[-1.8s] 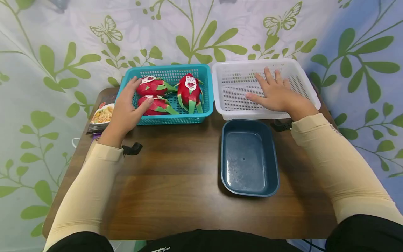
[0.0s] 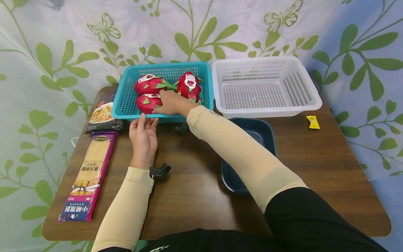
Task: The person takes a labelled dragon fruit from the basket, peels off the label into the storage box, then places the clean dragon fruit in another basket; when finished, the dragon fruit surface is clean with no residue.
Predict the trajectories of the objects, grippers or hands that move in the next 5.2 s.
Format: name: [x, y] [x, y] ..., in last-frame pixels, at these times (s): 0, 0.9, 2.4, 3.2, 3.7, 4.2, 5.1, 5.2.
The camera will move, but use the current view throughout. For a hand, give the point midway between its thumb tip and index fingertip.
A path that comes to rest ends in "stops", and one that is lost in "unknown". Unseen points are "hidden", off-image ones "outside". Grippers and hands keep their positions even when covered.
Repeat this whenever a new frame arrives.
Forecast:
red dragon fruit: [150, 104] [149, 104] [161, 113] [184, 141] [186, 142] [183, 141] [189, 142] [189, 141]
white fruit label sticker: [151, 95] [150, 95] [160, 104] [182, 135] [184, 137] [178, 165] [251, 142] [251, 142]
left hand: [143, 115] [143, 115] [142, 115] [144, 115] [188, 139] stops
right hand: [158, 102] [153, 101] [165, 110] [188, 142] [190, 140] [187, 153] [261, 135] [265, 132]

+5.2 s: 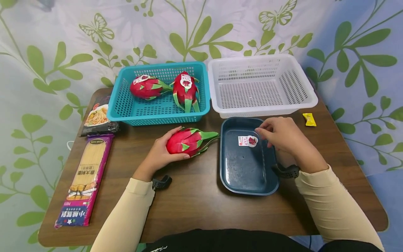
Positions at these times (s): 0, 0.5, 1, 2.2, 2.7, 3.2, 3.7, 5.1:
red dragon fruit: [186, 142] [185, 142] [183, 141] [246, 92] [243, 98] [237, 100] stops
left hand: [187, 141] [187, 140] [183, 138] [251, 88] [240, 98] [229, 97] [190, 121] [140, 116]
right hand: [262, 131] [286, 108] [286, 101] stops

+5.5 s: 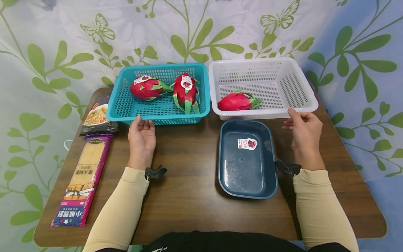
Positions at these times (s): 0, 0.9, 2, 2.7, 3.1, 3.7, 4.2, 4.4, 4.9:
red dragon fruit: [185, 91] [182, 90] [180, 89] [169, 86] [164, 84] [150, 99] [167, 148] [171, 151] [175, 152]
white fruit label sticker: [186, 83] [185, 83] [184, 82] [170, 79] [166, 77] [149, 91] [165, 142] [169, 146] [174, 147]
left hand: [140, 116] [140, 118] [139, 118] [139, 118] [139, 118] [139, 119] [140, 118] [140, 117] [162, 123]
right hand: [292, 110] [184, 88] [185, 89] [172, 87] [168, 85] [155, 102] [172, 150] [177, 153] [182, 153]

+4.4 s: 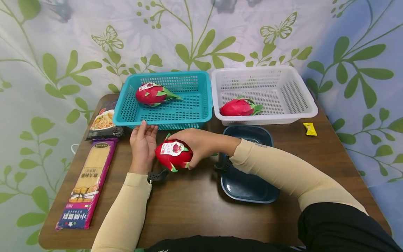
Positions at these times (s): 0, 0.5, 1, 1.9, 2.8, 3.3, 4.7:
red dragon fruit: [174, 154] [179, 155] [181, 153] [183, 152] [184, 151] [184, 152] [184, 120]
white fruit label sticker: [173, 148] [177, 150] [181, 148] [208, 148] [241, 172] stops
left hand: [145, 121] [166, 126] [184, 147] [184, 148] [183, 147] [184, 149] [182, 114]
right hand: [180, 155] [185, 156] [188, 152] [217, 144] [257, 140] [285, 115] [281, 112]

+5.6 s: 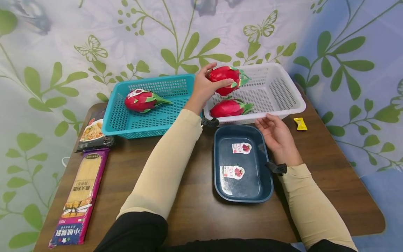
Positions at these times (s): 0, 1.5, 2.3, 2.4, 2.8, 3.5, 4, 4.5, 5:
red dragon fruit: [225, 80] [226, 91] [222, 92] stops
left hand: [226, 71] [225, 77] [161, 115] [156, 122] [145, 134] [135, 129] stops
right hand: [270, 110] [270, 110] [269, 110] [269, 111] [269, 111] [269, 111] [270, 118] [227, 108] [168, 101]

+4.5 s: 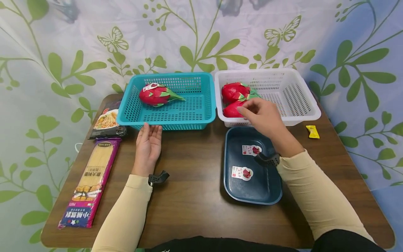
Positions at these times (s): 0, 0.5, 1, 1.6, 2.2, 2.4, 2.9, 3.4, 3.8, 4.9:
red dragon fruit: [156, 95] [156, 95] [155, 94] [155, 96] [161, 95] [165, 93] [158, 98] [163, 118] [173, 139] [194, 155]
white fruit label sticker: [150, 87] [150, 87] [151, 86] [151, 91] [162, 91] [165, 89] [150, 90] [152, 112] [164, 134] [190, 152]
left hand: [149, 123] [149, 123] [150, 124] [149, 123] [148, 124] [148, 124] [148, 124] [148, 123] [148, 123] [197, 153]
right hand: [243, 109] [184, 98] [167, 90] [166, 97] [168, 88] [170, 85] [167, 91] [174, 112] [185, 133] [205, 147]

